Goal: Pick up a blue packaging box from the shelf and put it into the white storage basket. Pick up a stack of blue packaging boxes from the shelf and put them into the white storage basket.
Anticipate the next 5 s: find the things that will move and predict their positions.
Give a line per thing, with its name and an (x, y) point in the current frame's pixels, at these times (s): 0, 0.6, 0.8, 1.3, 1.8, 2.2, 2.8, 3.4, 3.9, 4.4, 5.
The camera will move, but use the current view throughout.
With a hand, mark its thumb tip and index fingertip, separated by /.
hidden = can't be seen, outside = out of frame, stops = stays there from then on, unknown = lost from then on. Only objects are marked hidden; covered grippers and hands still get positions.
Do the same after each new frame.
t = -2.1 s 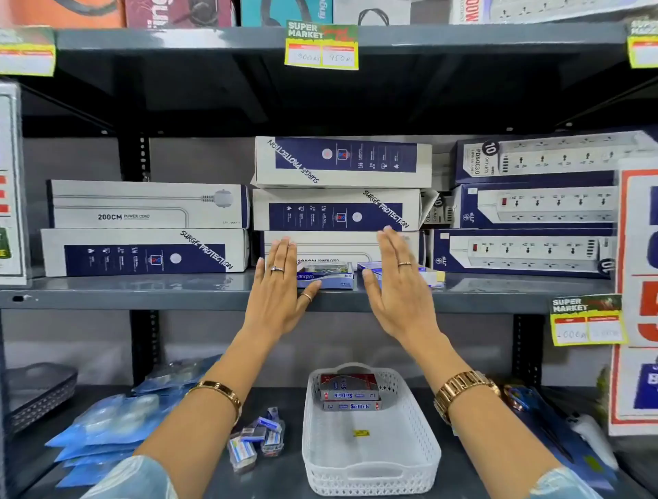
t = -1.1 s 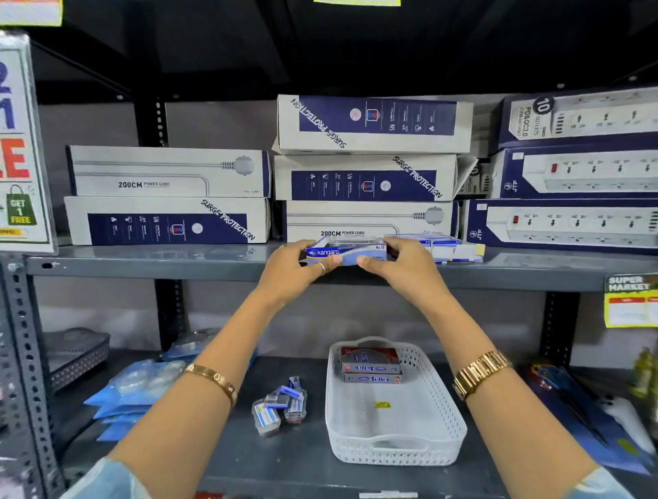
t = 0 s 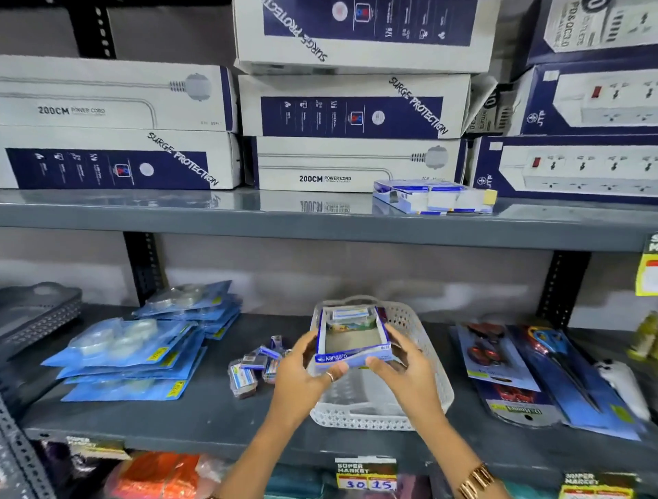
open blue Kangaro box: (353, 336) (348, 372) stops
pack of stacked blue boxes: (432, 197) (432, 197) (432, 197) (432, 197) (432, 197) (430, 195) (447, 198) (521, 298) (421, 343) (400, 361) (395, 372)
left hand: (352, 366)/(325, 328) (330, 397)/(325, 370) (315, 388)/(318, 383) (366, 303)/(357, 300) (428, 198)/(396, 165) (440, 207)/(404, 202) (453, 216)/(424, 207) (508, 347)/(475, 258) (413, 379)/(397, 325) (395, 397)/(388, 342) (386, 404)/(373, 346)
right hand: (365, 360)/(378, 324) (365, 401)/(364, 382) (374, 404)/(368, 389) (431, 293)/(432, 286) (478, 196)/(492, 175) (451, 197)/(467, 181) (460, 212)/(465, 195) (527, 328)/(564, 275) (433, 369)/(440, 326) (419, 390)/(410, 353) (423, 384)/(409, 363)

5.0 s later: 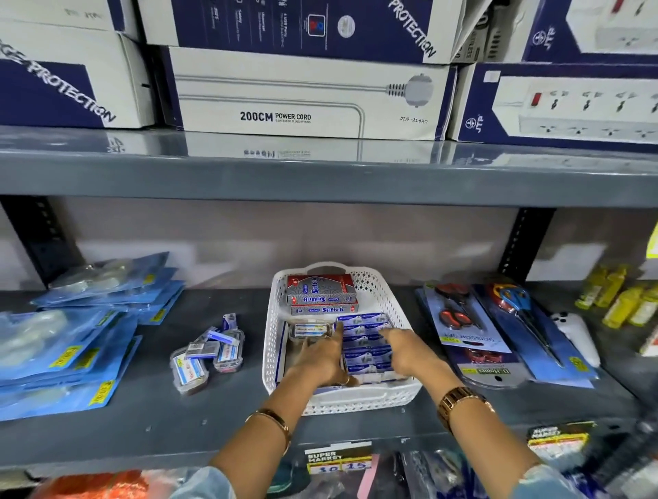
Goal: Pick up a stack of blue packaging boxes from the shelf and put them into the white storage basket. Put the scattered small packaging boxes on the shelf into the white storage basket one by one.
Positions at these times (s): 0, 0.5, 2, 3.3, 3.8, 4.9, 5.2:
small blue staple box: (223, 337) hidden (313, 309) hidden hidden hidden hidden
small blue staple box: (203, 350) (203, 350) (203, 350) (203, 350) (199, 348) (359, 318) (387, 347)
left hand: (358, 381)/(341, 319) (239, 359)/(229, 328) (252, 387)/(224, 349) (224, 382)/(189, 355) (208, 374)/(175, 347) (268, 385)/(255, 349) (264, 389)/(247, 356)
right hand: (396, 356)/(380, 333) (325, 334)/(309, 308) (317, 313)/(314, 301) (307, 322)/(304, 314) (202, 357)/(204, 337) (361, 322)/(363, 320) (392, 342)/(393, 334)

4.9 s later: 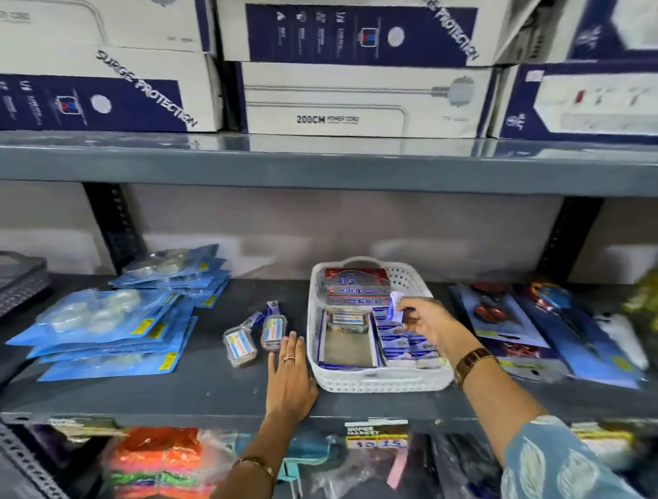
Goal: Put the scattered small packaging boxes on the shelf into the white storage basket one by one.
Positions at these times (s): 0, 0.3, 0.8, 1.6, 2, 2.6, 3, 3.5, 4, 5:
small blue staple box: (396, 307) (422, 336) hidden hidden hidden hidden hidden hidden hidden hidden
small clear plastic case: (273, 331) (273, 331) (273, 331) (273, 331) (273, 331) (272, 335) (299, 298) (346, 334) stops
left hand: (310, 364)/(298, 331) (307, 367)/(291, 337) (306, 368)/(292, 339) (259, 354)/(241, 325) (258, 352)/(232, 325) (262, 351)/(237, 324) (264, 355)/(244, 330) (267, 358)/(247, 334) (261, 358)/(247, 339) (237, 350)/(213, 330)
right hand: (397, 311)/(400, 308) (427, 332)/(428, 324) (437, 332)/(438, 328) (324, 302)/(317, 300) (275, 325)/(279, 310) (270, 337)/(279, 315) (305, 298)/(315, 295) (353, 328)/(364, 335) (361, 325)/(367, 316) (275, 308)/(268, 303)

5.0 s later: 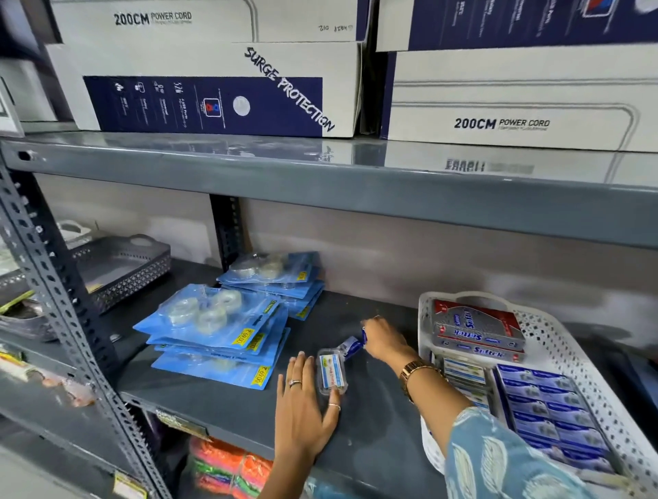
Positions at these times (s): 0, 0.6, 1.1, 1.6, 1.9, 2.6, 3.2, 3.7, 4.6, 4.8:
small blue staple box: (365, 333) (372, 325) (465, 351) (559, 443) (544, 444) hidden hidden hidden hidden hidden
small blue staple box: (350, 347) (350, 347) (350, 347) (350, 347) (350, 347) (350, 347) (347, 347) (347, 343) (513, 379) (569, 427)
left hand: (334, 386)/(308, 353) (338, 388)/(314, 355) (388, 439)/(373, 406) (391, 432)/(380, 395) (391, 431)/(383, 398) (362, 408)/(350, 372) (346, 388)/(324, 350) (341, 387)/(323, 351) (403, 423)/(386, 383) (405, 434)/(389, 393)
right hand: (373, 338)/(365, 329) (363, 341)/(374, 335) (461, 346)/(464, 348) (565, 443)/(579, 446) (554, 445)/(565, 436) (467, 374)/(461, 369) (355, 338)/(365, 331) (345, 345)/(356, 341) (524, 386)/(521, 373) (594, 420)/(590, 409)

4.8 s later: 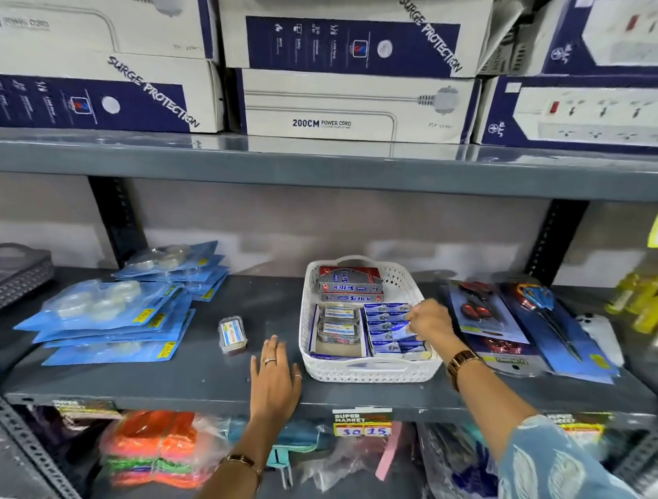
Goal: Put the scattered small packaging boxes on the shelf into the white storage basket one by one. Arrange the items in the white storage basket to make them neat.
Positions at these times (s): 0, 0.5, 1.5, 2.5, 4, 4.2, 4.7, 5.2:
pack of stacked blue boxes: (393, 331) (393, 331) (393, 331) (393, 331) (387, 330) (389, 330) (381, 320) (382, 319)
small blue staple box: (403, 332) (413, 346) hidden hidden hidden hidden hidden hidden
small clear plastic case: (231, 334) (231, 334) (231, 334) (247, 337) (342, 341) stops
left hand: (292, 362)/(279, 337) (295, 369)/(281, 345) (241, 367)/(216, 343) (227, 367)/(204, 339) (324, 333)/(326, 316) (332, 349)/(336, 330) (331, 346)/(334, 329) (330, 346)/(338, 312)
right hand: (412, 322)/(413, 317) (423, 328)/(427, 320) (316, 300)/(307, 296) (245, 336)/(249, 316) (392, 336)/(380, 319) (412, 359)/(396, 329) (408, 330)/(388, 320) (408, 334)/(387, 318)

